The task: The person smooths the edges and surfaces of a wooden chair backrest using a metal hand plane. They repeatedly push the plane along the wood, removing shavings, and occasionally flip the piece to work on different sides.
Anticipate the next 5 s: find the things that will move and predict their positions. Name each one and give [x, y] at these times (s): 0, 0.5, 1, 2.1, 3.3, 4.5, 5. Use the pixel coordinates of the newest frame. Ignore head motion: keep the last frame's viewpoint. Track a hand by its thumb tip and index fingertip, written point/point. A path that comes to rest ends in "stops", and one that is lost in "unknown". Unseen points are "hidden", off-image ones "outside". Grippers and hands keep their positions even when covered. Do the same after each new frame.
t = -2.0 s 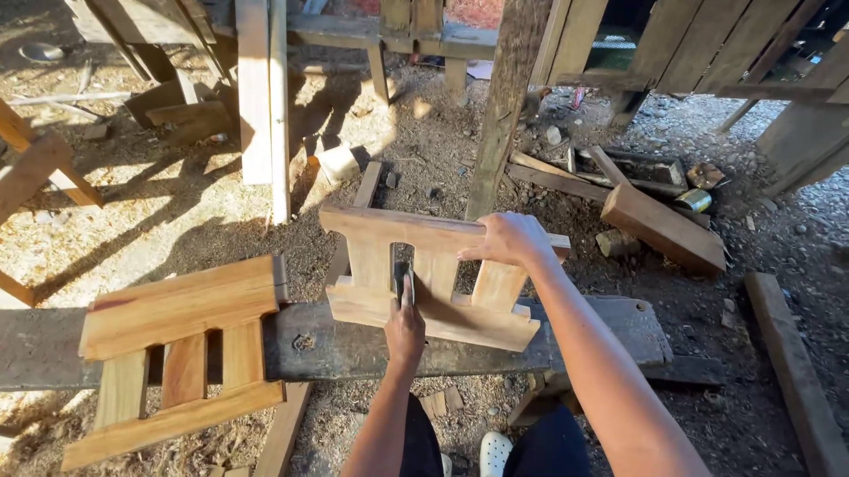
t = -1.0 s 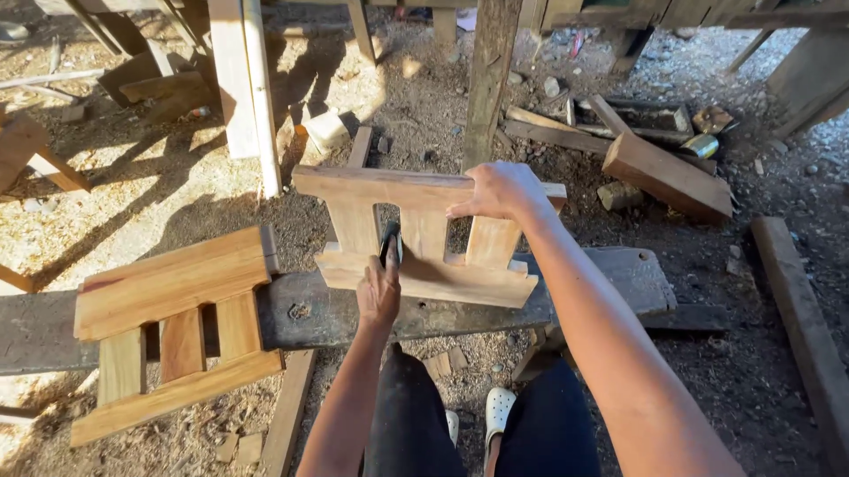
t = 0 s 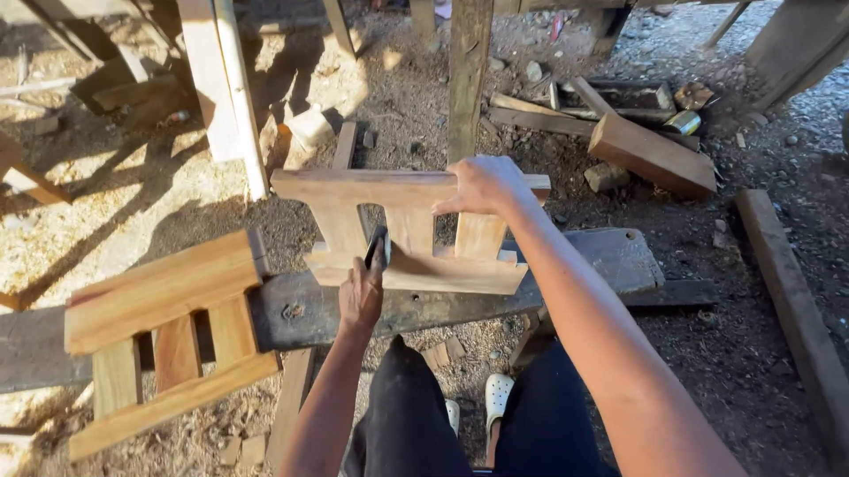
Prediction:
metal hand plane blade: [378, 249] [377, 270] [380, 243] [377, 237] [385, 264] [382, 242] [385, 250]
left hand: [368, 276]/[377, 243] [373, 298]/[376, 261] [379, 267]/[382, 270] [384, 250]/[382, 252] [390, 276]/[400, 264] [387, 261]/[389, 262] [389, 266]/[390, 265]
right hand: [435, 223]/[457, 181] [435, 220]/[461, 186] [434, 226]/[460, 191] [433, 230]/[459, 199] [437, 230]/[459, 189] [430, 224]/[457, 178] [433, 226]/[458, 185]

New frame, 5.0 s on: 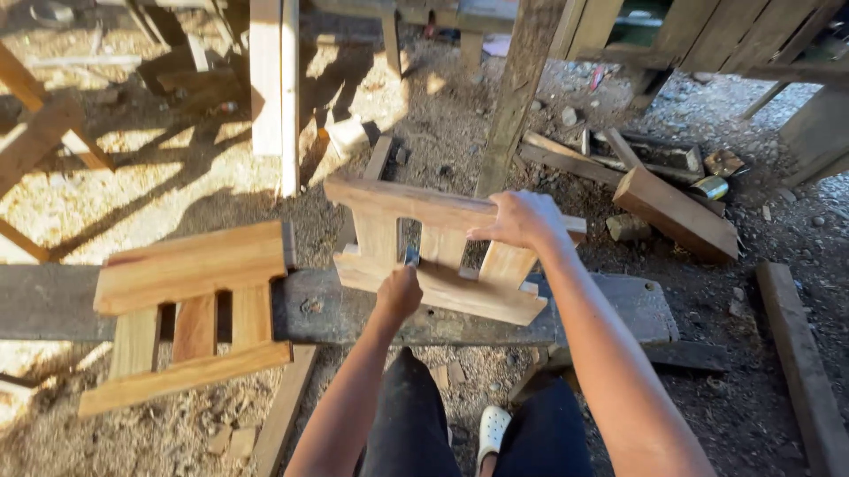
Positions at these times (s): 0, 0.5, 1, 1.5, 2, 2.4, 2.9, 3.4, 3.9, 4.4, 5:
metal hand plane blade: [411, 258] [412, 251] [407, 258] [410, 265] [412, 307] [429, 340] [427, 300] [419, 298] [401, 291] [389, 293] [465, 288]
left hand: [413, 275]/[413, 273] [413, 271]/[413, 278] [406, 274]/[406, 278] [405, 286]/[407, 282] [407, 326]/[408, 328] [424, 366]/[434, 342] [408, 304]/[426, 299] [406, 301]/[423, 306] [387, 299]/[387, 299] [382, 308]/[383, 311] [459, 310]/[466, 287]
right hand: [468, 241]/[496, 206] [469, 248]/[496, 208] [468, 256]/[494, 222] [472, 249]/[499, 211] [461, 242]/[501, 227] [459, 246]/[497, 224] [460, 250]/[494, 222] [461, 249]/[498, 228] [463, 249]/[499, 235] [466, 239]/[503, 218] [480, 233]/[517, 237]

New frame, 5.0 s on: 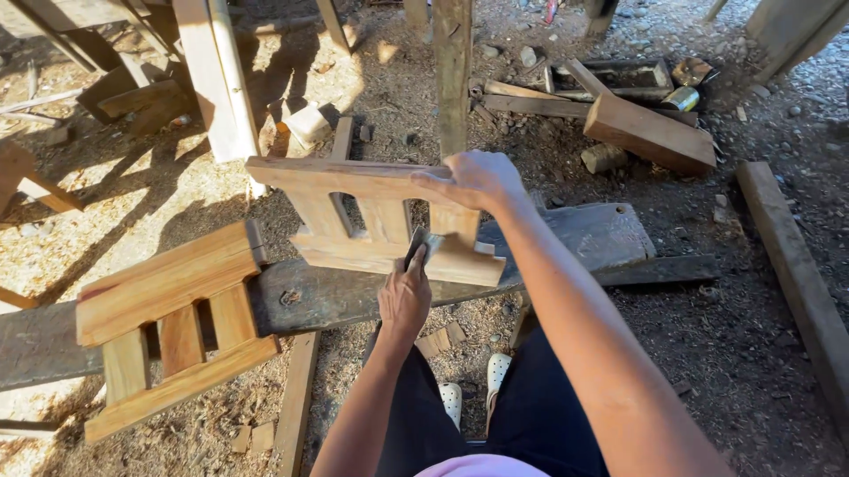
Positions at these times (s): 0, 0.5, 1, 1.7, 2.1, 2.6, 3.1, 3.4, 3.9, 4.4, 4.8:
metal hand plane blade: [422, 248] [413, 248] [414, 253] [416, 238] [417, 243] [419, 227] [420, 224] [418, 225] [421, 226] [418, 255] [416, 235]
left hand: [419, 271]/[422, 247] [420, 264]/[416, 242] [413, 279]/[406, 262] [426, 250]/[425, 258] [420, 258]/[419, 263] [421, 245]/[424, 245] [422, 246]/[422, 248] [420, 241]/[419, 243] [428, 241]/[432, 247] [423, 266]/[429, 258] [424, 253]/[431, 254]
right hand: [416, 188]/[461, 186] [411, 185]/[449, 183] [413, 189]/[439, 184] [416, 189]/[449, 191] [413, 191]/[446, 190] [413, 190]/[449, 189] [411, 192]/[453, 193] [415, 191]/[448, 184] [415, 186]/[450, 186] [407, 191]/[434, 185] [411, 185]/[438, 178]

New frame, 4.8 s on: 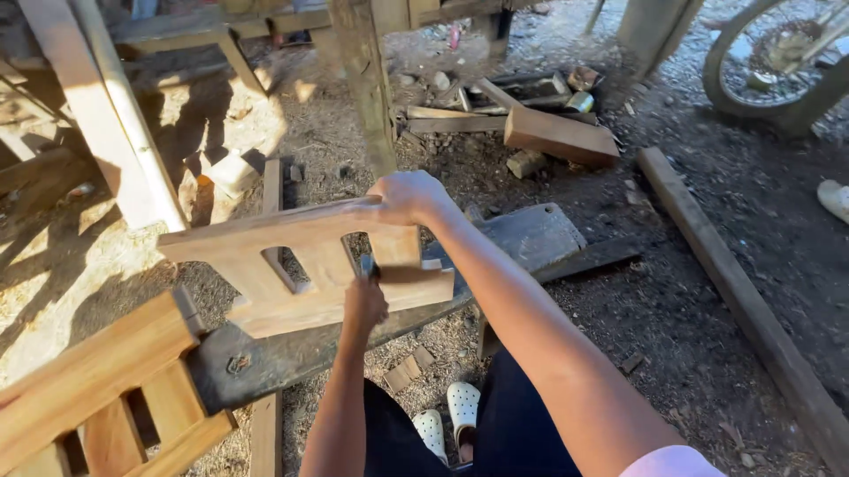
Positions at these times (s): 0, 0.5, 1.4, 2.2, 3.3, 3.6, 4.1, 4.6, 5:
metal hand plane blade: [367, 268] [367, 267] [363, 269] [358, 260] [357, 265] [363, 263] [363, 279] [364, 283] [371, 284]
left hand: [378, 284]/[385, 284] [375, 284]/[378, 292] [371, 289]/[370, 290] [369, 275]/[369, 281] [375, 291]/[378, 298] [374, 284]/[373, 289] [363, 312]/[363, 298] [369, 308]/[369, 312] [383, 302]/[374, 295]
right hand: [352, 221]/[379, 209] [350, 233]/[383, 225] [349, 240]/[370, 227] [345, 240]/[388, 230] [346, 236]/[390, 228] [347, 237]/[391, 229] [344, 235]/[387, 226] [344, 234]/[388, 226] [347, 226]/[387, 217]

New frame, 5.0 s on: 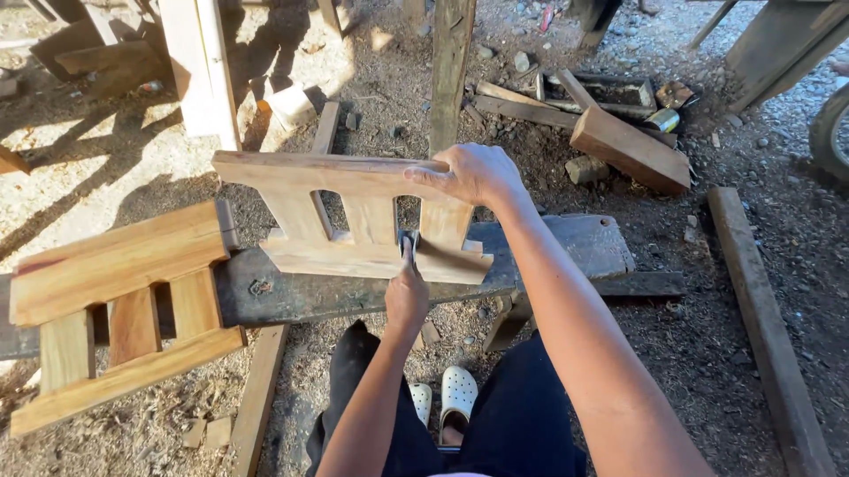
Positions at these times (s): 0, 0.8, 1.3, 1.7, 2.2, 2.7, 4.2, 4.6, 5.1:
metal hand plane blade: [409, 248] [415, 253] [411, 258] [409, 256] [404, 279] [412, 250] [407, 258] [406, 254] [416, 258]
left hand: [417, 268]/[409, 259] [426, 278]/[410, 247] [405, 282]/[405, 247] [396, 280]/[402, 244] [407, 304]/[403, 272] [422, 271]/[410, 242] [398, 284]/[401, 245] [391, 284]/[399, 245] [422, 280]/[414, 241]

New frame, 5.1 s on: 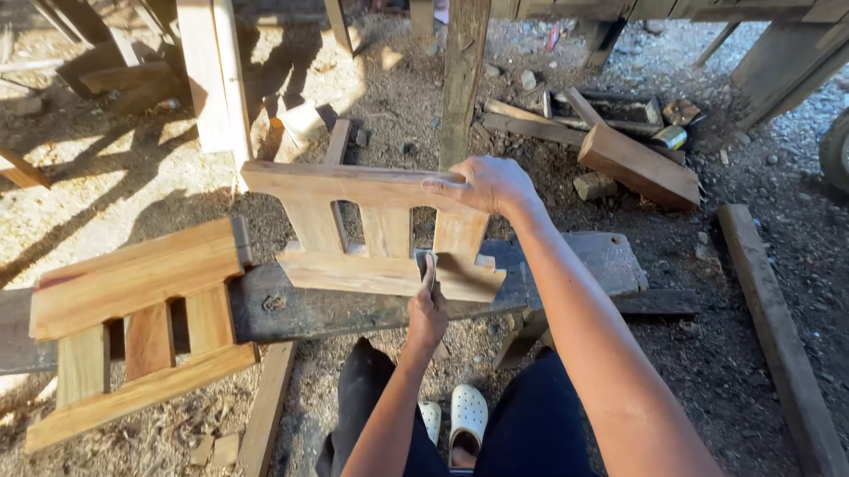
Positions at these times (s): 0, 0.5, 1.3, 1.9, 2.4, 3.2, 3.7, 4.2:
metal hand plane blade: [427, 270] [420, 265] [443, 282] [422, 267] [419, 250] [414, 248] [423, 246] [415, 248]
left hand: [432, 292]/[426, 254] [431, 288]/[415, 258] [458, 292]/[448, 280] [432, 290]/[429, 258] [420, 272]/[417, 273] [417, 270]/[416, 273] [417, 274]/[417, 275] [421, 267]/[422, 273]

